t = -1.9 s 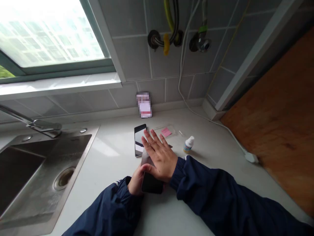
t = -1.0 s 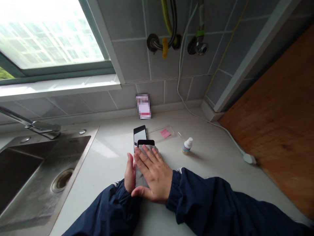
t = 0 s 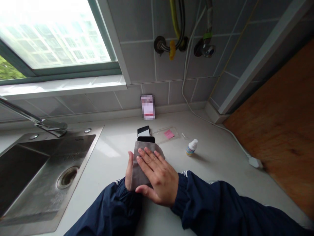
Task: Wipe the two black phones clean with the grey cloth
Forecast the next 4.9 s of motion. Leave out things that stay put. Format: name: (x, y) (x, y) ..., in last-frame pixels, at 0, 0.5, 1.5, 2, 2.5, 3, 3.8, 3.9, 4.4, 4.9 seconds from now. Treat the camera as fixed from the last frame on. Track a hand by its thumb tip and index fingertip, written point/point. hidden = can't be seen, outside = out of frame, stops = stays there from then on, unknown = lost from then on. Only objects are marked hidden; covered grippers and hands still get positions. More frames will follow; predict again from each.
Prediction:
black phone with white edge: (145, 161) (150, 172) (139, 154) (136, 156) (145, 160) (147, 169) (143, 157) (141, 157) (138, 156) (135, 155)
grey cloth: (143, 164) (148, 156) (140, 164) (143, 164) (148, 158) (149, 156) (142, 167) (141, 167) (140, 166) (143, 166)
left hand: (132, 153)/(147, 149) (140, 153)/(150, 147) (124, 151)/(149, 154) (128, 149)/(145, 148) (135, 150)/(149, 146) (139, 152)/(152, 147) (128, 150)/(150, 152) (126, 150)/(149, 153) (122, 150)/(144, 151) (119, 147)/(147, 144)
right hand: (134, 193)/(137, 157) (143, 170)/(146, 142) (134, 208)/(131, 173) (142, 191)/(137, 165) (143, 179)/(142, 150) (143, 179)/(144, 145) (139, 206)/(133, 169) (139, 206)/(132, 173) (143, 186)/(135, 184) (145, 183)/(139, 181)

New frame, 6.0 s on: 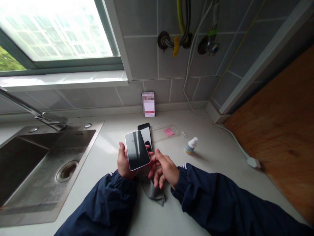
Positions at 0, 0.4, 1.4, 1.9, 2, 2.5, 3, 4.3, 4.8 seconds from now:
black phone with white edge: (137, 150) (140, 150) (154, 140) (161, 137) (162, 137) (163, 135) stops
larger black phone: (146, 134) (146, 134) (146, 134) (146, 134) (146, 134) (146, 134) (146, 134) (141, 140) (138, 142)
left hand: (123, 143)/(143, 141) (129, 142)/(146, 143) (132, 141)/(139, 136) (131, 144)/(126, 154) (132, 145)/(126, 155) (134, 146)/(128, 156) (134, 147)/(128, 157) (127, 140)/(128, 136) (124, 139)/(138, 136)
right hand: (155, 148)/(149, 165) (152, 153)/(144, 158) (161, 142)/(157, 147) (165, 138)/(164, 138) (167, 138)/(165, 137) (164, 145)/(169, 136) (164, 147)/(168, 136) (149, 150)/(148, 151) (145, 151)/(148, 155)

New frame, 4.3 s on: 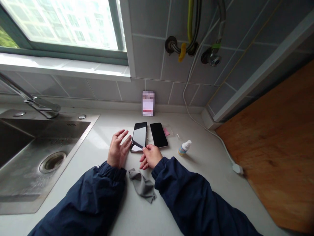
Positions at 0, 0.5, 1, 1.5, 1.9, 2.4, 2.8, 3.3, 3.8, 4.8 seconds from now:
larger black phone: (139, 137) (136, 138) (131, 144) (132, 145) (138, 148) (147, 156) (146, 162) (148, 165) (146, 168) (147, 169)
grey cloth: (143, 186) (143, 186) (143, 186) (141, 179) (161, 161) (171, 144) (153, 152) (154, 156) (152, 157) (153, 158)
left hand: (123, 135)/(124, 132) (120, 134)/(134, 133) (116, 138)/(138, 139) (117, 137)/(138, 139) (124, 139)/(146, 145) (138, 145)/(159, 162) (141, 147)/(158, 150) (145, 150)/(163, 156) stops
right hand: (144, 148)/(142, 148) (140, 148)/(142, 153) (142, 173)/(145, 174) (144, 185)/(147, 185) (167, 158)/(169, 166) (173, 153)/(171, 154) (151, 172)/(148, 158) (150, 177)/(150, 151) (146, 182)/(145, 154) (147, 178)/(147, 153)

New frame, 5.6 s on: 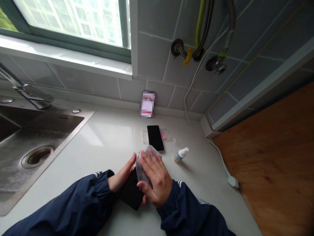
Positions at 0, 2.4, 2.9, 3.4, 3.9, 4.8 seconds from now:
larger black phone: hidden (139, 180) (138, 177) (137, 177) (137, 169) (136, 167)
right hand: (138, 186)/(140, 158) (135, 192)/(137, 161) (139, 187)/(140, 160) (144, 176)/(145, 154) (144, 189)/(137, 170) (144, 189)/(138, 170)

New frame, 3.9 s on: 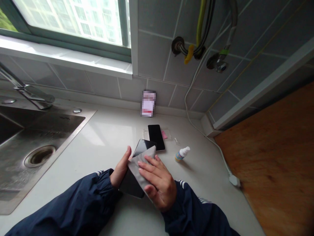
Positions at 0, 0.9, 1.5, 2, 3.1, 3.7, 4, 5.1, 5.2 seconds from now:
larger black phone: (138, 168) (137, 167) (137, 165) (136, 160) (137, 162) (138, 161) (138, 160) (138, 163) (138, 163)
grey cloth: (143, 167) (142, 164) (146, 160) (135, 181) (143, 167) (144, 162) (143, 165) (144, 171) (143, 172)
left hand: (134, 146)/(153, 151) (132, 145)/(151, 151) (131, 146)/(149, 148) (129, 145)/(150, 148) (132, 145)/(151, 147) (132, 145)/(150, 145) (132, 145)/(151, 146) (135, 147)/(152, 149) (136, 148)/(153, 151)
right hand: (145, 188)/(138, 169) (145, 188)/(139, 170) (146, 181)/(145, 157) (143, 214)/(134, 193) (148, 174)/(151, 176) (146, 175)/(152, 183) (143, 180)/(148, 185) (154, 171)/(145, 168) (153, 173)/(144, 169)

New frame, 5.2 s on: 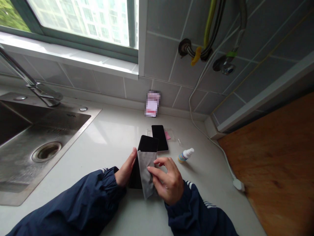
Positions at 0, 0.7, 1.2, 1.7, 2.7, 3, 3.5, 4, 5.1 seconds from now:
larger black phone: (143, 163) (144, 163) (145, 162) (144, 162) (144, 173) (144, 174) (144, 174) (143, 167) (147, 160)
grey cloth: (147, 171) (144, 175) (142, 175) (141, 174) (149, 162) (149, 167) (150, 163) (142, 173) (142, 170)
left hand: (140, 147)/(157, 151) (139, 149)/(155, 159) (134, 147)/(150, 162) (134, 148)/(156, 154) (138, 145)/(160, 157) (140, 148)/(161, 161) (140, 146)/(161, 158) (137, 144)/(156, 157) (134, 148)/(153, 156)
right hand: (157, 172)/(148, 168) (136, 192)/(144, 173) (140, 195)/(131, 179) (143, 186)/(138, 168) (151, 176)/(146, 160) (156, 174)/(151, 157) (149, 179)/(147, 157) (139, 200)/(138, 166) (130, 215)/(131, 176)

